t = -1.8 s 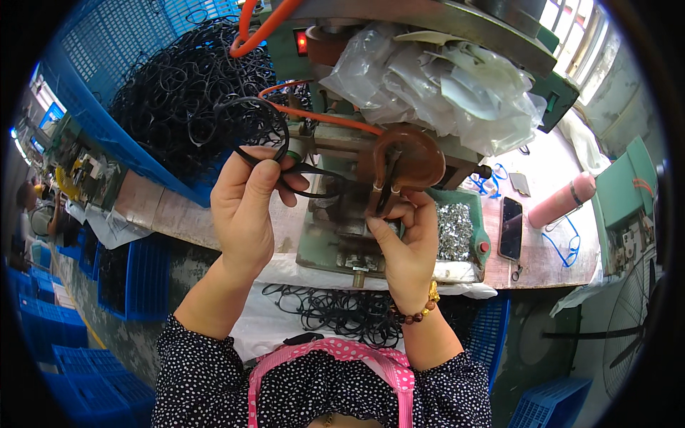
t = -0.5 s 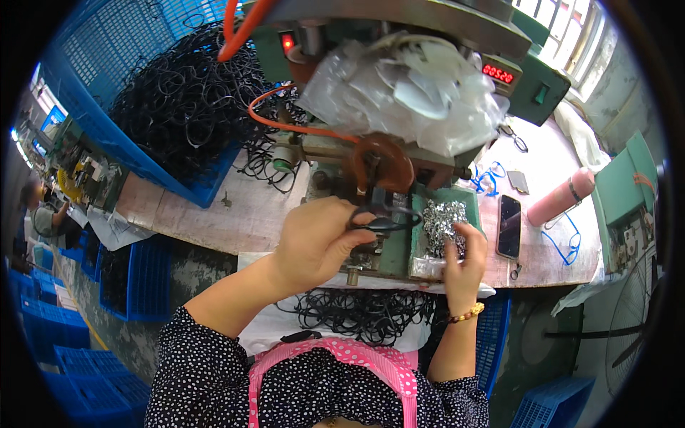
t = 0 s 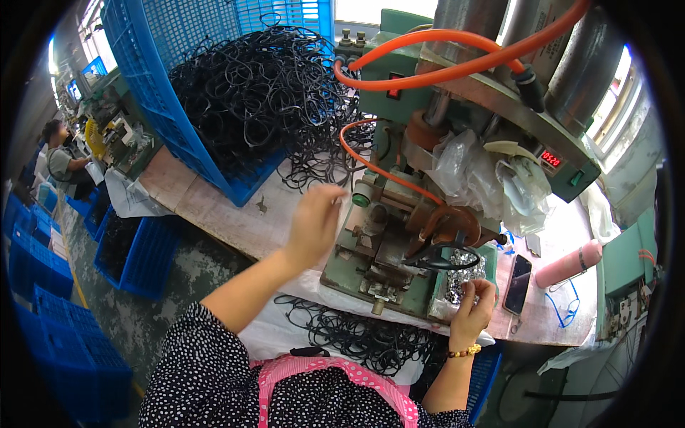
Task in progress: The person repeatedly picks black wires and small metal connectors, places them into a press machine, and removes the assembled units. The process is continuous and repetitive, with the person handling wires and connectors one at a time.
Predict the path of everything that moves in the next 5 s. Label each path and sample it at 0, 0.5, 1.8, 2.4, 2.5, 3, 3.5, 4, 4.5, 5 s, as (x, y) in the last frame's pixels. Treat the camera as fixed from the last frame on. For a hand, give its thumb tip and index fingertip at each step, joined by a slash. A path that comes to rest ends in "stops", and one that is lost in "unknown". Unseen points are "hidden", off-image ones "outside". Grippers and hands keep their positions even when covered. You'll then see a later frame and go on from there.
black eyeglass frame: hidden (310, 212) (349, 179) (417, 249) (420, 250) (423, 258) (438, 254) stops
black eyeglass frame: hidden (326, 219) (345, 229) (345, 229) (345, 229) (345, 229) (345, 229) (307, 232) (305, 216) (361, 196)
left hand: (342, 209)/(344, 192) (299, 232)/(295, 227) (342, 192)/(351, 178) (404, 268)/(409, 254) (404, 266)/(410, 251) (407, 271)/(407, 257) (345, 239)/(346, 230) (305, 246)/(299, 232) (298, 223)/(294, 220) (332, 204)/(350, 192)
right hand: (469, 286)/(471, 287) (469, 288)/(470, 281) (409, 259)/(433, 237) (455, 272)/(468, 253) (477, 277)/(491, 262) (468, 289)/(477, 276) (465, 280)/(467, 278) (466, 283)/(468, 277) (467, 284)/(470, 278) (432, 267)/(443, 254)

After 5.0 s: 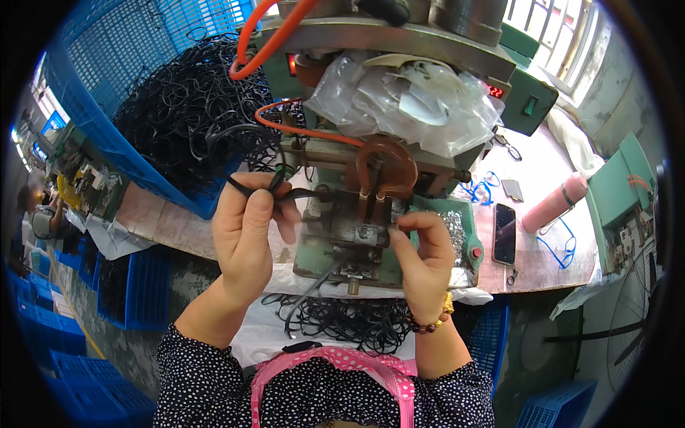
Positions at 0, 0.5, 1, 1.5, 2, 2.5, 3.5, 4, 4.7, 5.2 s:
black eyeglass frame: (274, 180) (313, 210) (277, 179) (380, 218) (297, 208) (382, 226) (422, 221) (422, 221) (422, 221) hidden
black eyeglass frame: hidden hidden hidden hidden hidden hidden (316, 166) (317, 171) (274, 224) (265, 217)
left hand: (258, 195)/(278, 179) (309, 223)/(316, 208) (277, 191)/(289, 177) (358, 227)/(359, 218) (298, 216)/(305, 200) (367, 242)/(365, 227) (307, 184)/(307, 173) (309, 185)/(309, 175) (278, 246)/(272, 242) (262, 234)/(254, 231)
right hand: (393, 235)/(401, 219) (366, 231)/(387, 196) (362, 229)/(382, 197) (431, 229)/(442, 208) (381, 243)/(391, 204) (476, 241)/(483, 224) (444, 241)/(448, 239) (441, 244)/(441, 237) (440, 249)/(438, 241) (431, 243)/(434, 233)

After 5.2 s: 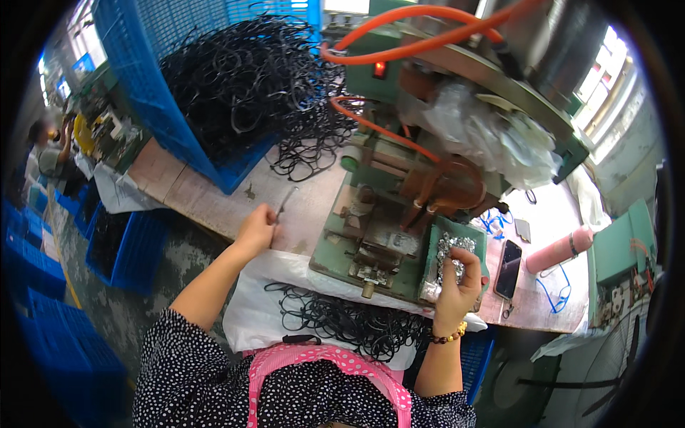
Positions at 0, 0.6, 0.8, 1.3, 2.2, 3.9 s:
black eyeglass frame: (283, 205) (327, 154) (345, 210) (399, 243) (420, 239) hidden
black eyeglass frame: hidden hidden hidden hidden (302, 176) (310, 212)
left hand: (280, 221)/(272, 217) (345, 174)/(336, 167) (353, 218)/(359, 207) (390, 251)/(394, 238) (307, 193)/(300, 172) (303, 218)/(320, 209)
right hand: (447, 263)/(451, 254) (394, 238)/(421, 213) (399, 240)/(422, 213) (479, 264)/(487, 254) (455, 265)/(458, 263) (419, 255)/(420, 247)

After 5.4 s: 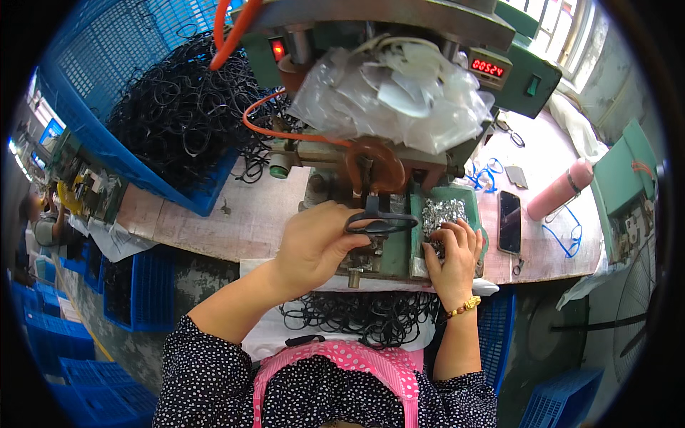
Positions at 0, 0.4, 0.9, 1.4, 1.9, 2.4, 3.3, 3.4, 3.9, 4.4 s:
black eyeglass frame: (380, 223) (396, 213) (396, 213) (396, 213) (396, 213) hidden hidden hidden hidden hidden
black eyeglass frame: (252, 171) (252, 171) (249, 177) (268, 224) (282, 231) (276, 224) (314, 233) (363, 242) (377, 229) (383, 222)
left hand: (365, 242)/(369, 220) (323, 239)/(329, 214) (267, 191)/(259, 180) (262, 229)/(256, 229) (290, 228)/(286, 221) (270, 206)/(278, 217) (323, 247)/(327, 229) (344, 246)/(345, 232) (362, 241)/(366, 225) (371, 241)/(369, 219)
right hand: (436, 246)/(438, 238) (431, 238)/(438, 234) (445, 233)/(448, 232) (447, 237)/(446, 230) (448, 241)/(442, 233) (435, 233)/(433, 226) (384, 225)/(397, 196) (395, 226)/(405, 201) (484, 231)/(496, 216) (435, 247)/(443, 233)

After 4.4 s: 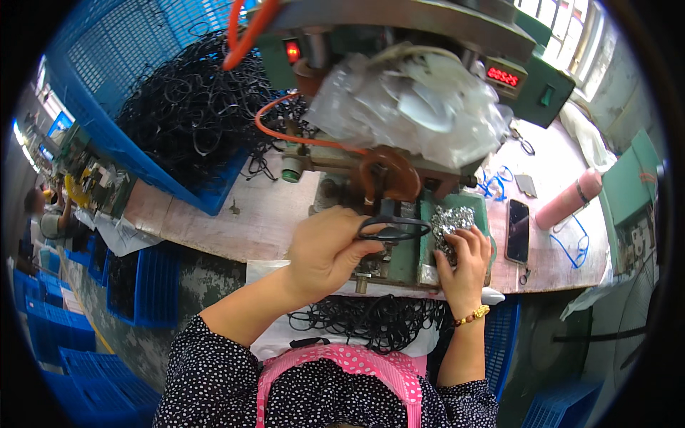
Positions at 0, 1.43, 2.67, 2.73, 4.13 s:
black eyeglass frame: (393, 228) (419, 222) hidden hidden hidden
black eyeglass frame: hidden (254, 182) (292, 244) (292, 243) (281, 160)
left hand: (382, 247)/(380, 225) (255, 198)/(254, 186) (274, 237)/(280, 225) (282, 238)/(291, 221) (277, 173)/(282, 156)
right hand: (444, 254)/(452, 240) (455, 244)/(454, 237) (457, 245)/(456, 239) (456, 246)/(455, 239) (381, 227)/(402, 200)

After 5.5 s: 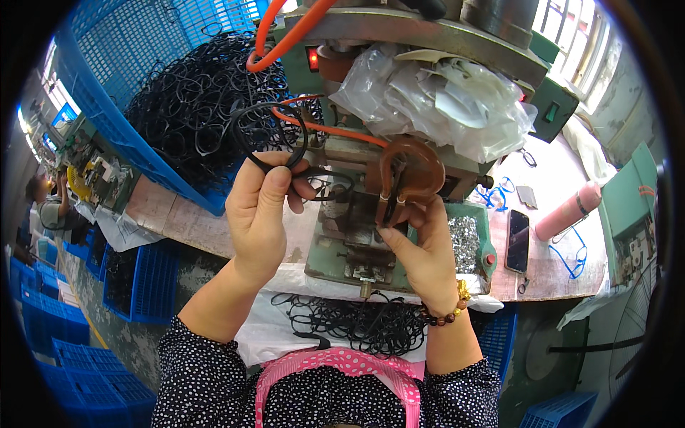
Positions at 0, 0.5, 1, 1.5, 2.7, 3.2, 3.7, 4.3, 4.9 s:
black eyeglass frame: (291, 160) (293, 179) (295, 165) (399, 214) (421, 226) (421, 226) (421, 226) hidden hidden
black eyeglass frame: (306, 184) (306, 184) (306, 184) (306, 184) (303, 186) (278, 205) (271, 228) (262, 227) (294, 169)
left hand: (276, 171)/(294, 157) (278, 187)/(297, 172) (285, 182)/(299, 166) (382, 235)/(378, 224) (296, 210)/(294, 203) (284, 203)/(279, 210) (275, 204)/(272, 216) (261, 220)/(263, 223) (292, 187)/(298, 177)
right hand: (382, 235)/(402, 189) (383, 233)/(404, 203) (385, 232)/(407, 198) (443, 242)/(450, 220) (459, 245)/(460, 242) (456, 247)/(455, 241) (454, 247)/(454, 243) (450, 245)/(451, 238) (382, 233)/(405, 202)

